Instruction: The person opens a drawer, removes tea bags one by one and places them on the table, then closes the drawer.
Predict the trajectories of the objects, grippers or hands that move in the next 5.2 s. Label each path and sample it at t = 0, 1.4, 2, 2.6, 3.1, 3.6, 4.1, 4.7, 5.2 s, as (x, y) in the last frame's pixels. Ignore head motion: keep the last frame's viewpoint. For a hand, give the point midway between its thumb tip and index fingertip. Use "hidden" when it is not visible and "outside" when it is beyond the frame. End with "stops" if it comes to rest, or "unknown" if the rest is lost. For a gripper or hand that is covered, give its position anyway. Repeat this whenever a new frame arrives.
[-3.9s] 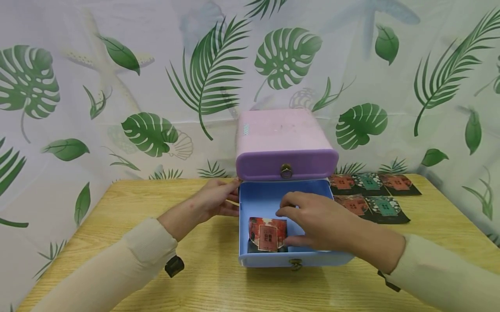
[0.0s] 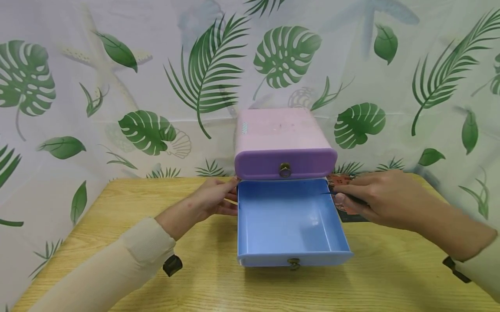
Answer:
red tea bag: (345, 197) (417, 203) (410, 208) (410, 208) (411, 208) hidden hidden (416, 208) (416, 208)
right hand: (338, 193) (415, 204) (405, 208) (403, 208) (399, 202) (375, 187) (351, 197) (319, 265) (300, 279)

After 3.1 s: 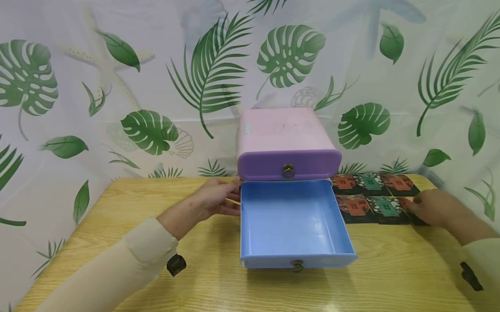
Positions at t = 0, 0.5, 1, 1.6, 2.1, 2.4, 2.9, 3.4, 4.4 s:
blue drawer: (295, 224) (295, 224) (295, 224) (295, 224) (295, 224) (295, 224) (294, 223) (294, 223) (293, 212)
right hand: (403, 204) (379, 188) (355, 199) (323, 268) (303, 281) (302, 280) (304, 275) (302, 271) (301, 248)

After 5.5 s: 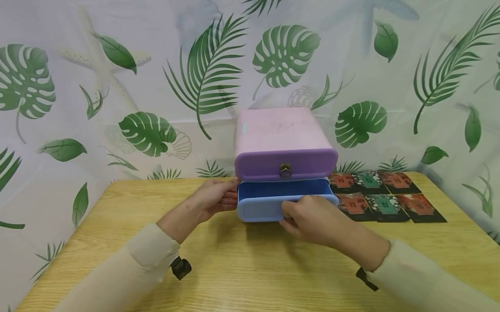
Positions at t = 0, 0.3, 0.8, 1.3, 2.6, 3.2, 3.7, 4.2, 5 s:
left hand: (249, 183) (249, 183) (249, 183) (249, 182) (245, 188) (247, 196) stops
right hand: (293, 216) (291, 211) (289, 203) (286, 203) (290, 227) (289, 224) (289, 225) stops

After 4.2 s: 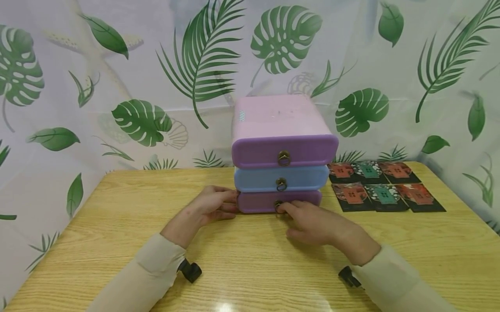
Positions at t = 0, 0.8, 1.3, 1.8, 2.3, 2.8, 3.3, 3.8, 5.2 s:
purple drawer: (279, 202) (280, 204) (281, 205) (281, 208) (282, 212) (283, 221) (285, 231) (285, 235) (287, 237)
beige tea bag: hidden hidden hidden hidden (257, 208) (257, 208) (257, 208) (257, 208) (257, 226)
right hand: (287, 217) (288, 220) (291, 224) (293, 233) (294, 242) (295, 255) (296, 273) (292, 270) (269, 223)

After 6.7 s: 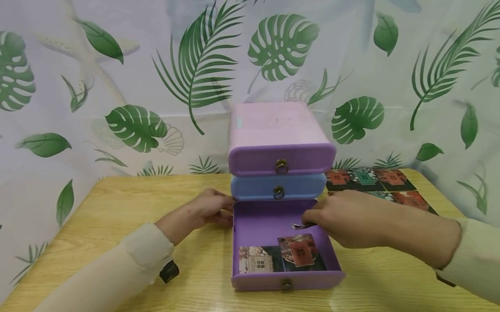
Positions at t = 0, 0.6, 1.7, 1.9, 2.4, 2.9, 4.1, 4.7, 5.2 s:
beige tea bag: (305, 224) (342, 220) (363, 236) (365, 239) (363, 236) stops
right hand: (316, 219) (347, 217) (357, 235) (357, 238) (356, 234) (348, 225) (295, 247) (290, 235) (299, 235)

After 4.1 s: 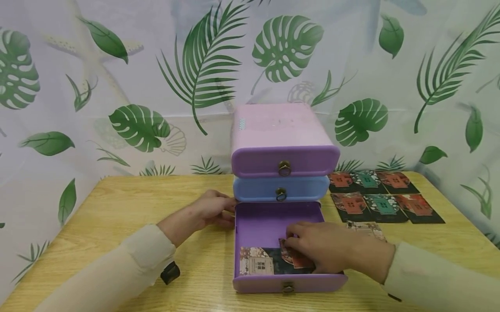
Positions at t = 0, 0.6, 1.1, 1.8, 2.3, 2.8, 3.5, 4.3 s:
red tea bag: (299, 255) (296, 249) (296, 249) (334, 234) (365, 237) (395, 241) (407, 244) (405, 244)
right hand: (298, 249) (292, 237) (302, 237) (327, 223) (350, 219) (373, 220) (382, 223) (380, 228)

